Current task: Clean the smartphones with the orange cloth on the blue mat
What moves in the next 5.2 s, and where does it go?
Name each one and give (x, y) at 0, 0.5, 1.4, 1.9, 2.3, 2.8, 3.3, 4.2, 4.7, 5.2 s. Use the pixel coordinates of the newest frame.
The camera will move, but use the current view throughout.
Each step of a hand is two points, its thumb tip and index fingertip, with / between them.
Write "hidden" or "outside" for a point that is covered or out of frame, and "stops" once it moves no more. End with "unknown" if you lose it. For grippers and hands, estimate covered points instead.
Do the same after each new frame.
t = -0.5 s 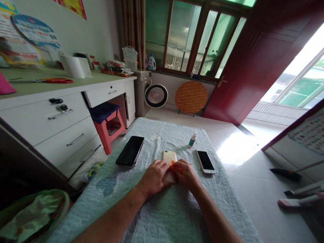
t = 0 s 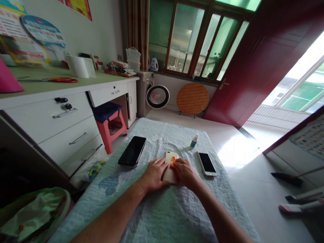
orange cloth: (173, 163) (167, 155) (170, 153) (171, 152) (171, 152) (169, 152) (169, 150) (165, 153) (177, 154) (175, 169)
right hand: (174, 167)/(171, 170) (169, 162)/(165, 165) (173, 158)/(169, 160) (173, 157)/(171, 161) (173, 157)/(171, 161) (169, 156)/(168, 159) (170, 152)/(168, 155) (167, 151)/(165, 153) (178, 152)/(177, 155) (176, 168)/(177, 171)

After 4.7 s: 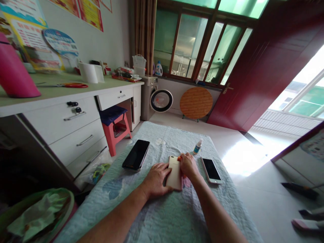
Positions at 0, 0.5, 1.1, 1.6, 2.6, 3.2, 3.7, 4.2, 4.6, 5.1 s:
orange cloth: (180, 159) (179, 175) (178, 160) (174, 180) (172, 172) (180, 163) (180, 178) (182, 166) (180, 162) (170, 157)
left hand: (174, 191)/(175, 172) (173, 191)/(173, 170) (174, 192)/(174, 170) (175, 190)/(172, 167) stops
right hand: (182, 157)/(180, 160) (179, 173)/(181, 176) (180, 160)/(178, 163) (173, 183)/(173, 190) (175, 176)/(171, 181) (181, 169)/(177, 170) (182, 176)/(182, 181) (182, 168)/(179, 170) (182, 162)/(179, 165) (172, 156)/(169, 156)

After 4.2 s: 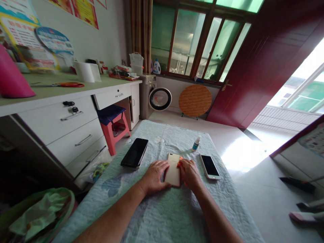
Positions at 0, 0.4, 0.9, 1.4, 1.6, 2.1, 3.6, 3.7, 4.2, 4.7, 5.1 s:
orange cloth: (180, 163) (179, 159) (169, 154) (176, 157) (172, 155) (173, 155) hidden hidden hidden (167, 164) hidden
left hand: (171, 188)/(172, 166) (171, 188)/(172, 166) (172, 188)/(173, 164) (172, 188)/(173, 167) (172, 188)/(173, 166) (172, 188)/(173, 166) (170, 183)/(168, 155) stops
right hand: (180, 165)/(177, 167) (181, 159)/(177, 162) (171, 154)/(167, 154) (179, 155)/(177, 157) (174, 154)/(172, 155) (176, 154)/(174, 156) (168, 172)/(163, 177) (167, 173)/(164, 178) (169, 161)/(163, 162) (168, 164)/(164, 165) (167, 165)/(165, 164)

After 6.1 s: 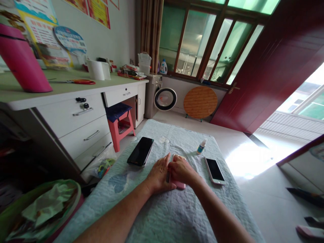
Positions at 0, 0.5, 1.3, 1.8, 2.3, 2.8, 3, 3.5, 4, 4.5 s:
orange cloth: hidden (172, 158) (173, 155) (173, 153) (184, 160) (183, 163) (179, 171) (183, 166) (174, 157) (175, 153)
left hand: (175, 188)/(171, 154) (175, 188)/(172, 154) (175, 188)/(171, 153) (178, 189)/(175, 155) (177, 190)/(178, 168) (177, 189)/(177, 167) (178, 189)/(177, 167) (177, 189)/(177, 167) (178, 188)/(176, 158) (176, 188)/(175, 156)
right hand: (169, 168)/(170, 171) (172, 158)/(171, 161) (170, 171)/(169, 174) (175, 152)/(174, 156) (184, 155)/(183, 158) (183, 164)/(182, 168) (180, 173)/(179, 180) (185, 166)/(183, 171) (175, 160)/(174, 165) (177, 156)/(175, 161)

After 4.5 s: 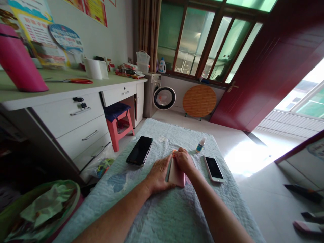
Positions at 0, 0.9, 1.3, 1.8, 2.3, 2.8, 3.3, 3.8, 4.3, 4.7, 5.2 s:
orange cloth: (175, 152) (179, 156) (170, 174) (182, 179) (180, 182) (178, 184) (176, 183) (174, 182) (172, 180) (175, 188) (175, 182)
left hand: (176, 187)/(174, 155) (176, 187)/(176, 158) (175, 183)/(176, 157) (173, 188)/(177, 169) (172, 176)/(177, 168) stops
right hand: (176, 155)/(175, 160) (180, 157)/(178, 161) (171, 174)/(169, 179) (184, 180)/(183, 184) (171, 182)/(170, 183) (180, 185)/(179, 185) (171, 182)/(168, 182) (184, 186)/(182, 187) (175, 182)/(172, 186) (178, 192)/(174, 188) (175, 179)/(174, 185)

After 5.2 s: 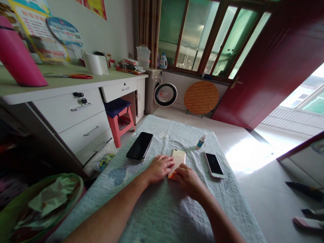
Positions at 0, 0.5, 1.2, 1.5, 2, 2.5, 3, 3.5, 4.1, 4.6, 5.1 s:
orange cloth: (175, 176) (181, 171) (177, 176) (178, 177) (181, 176) (181, 172) (181, 178) (185, 170) (186, 171) (172, 174) (175, 172)
right hand: (175, 174)/(173, 180) (183, 171)/(181, 169) (180, 172)/(178, 173) (181, 174)/(180, 175) (183, 167)/(180, 168) (185, 176)/(179, 174) (182, 167)/(179, 170) (187, 163)/(185, 159) (182, 166)/(183, 164) (177, 178)/(173, 177) (176, 175)/(173, 175)

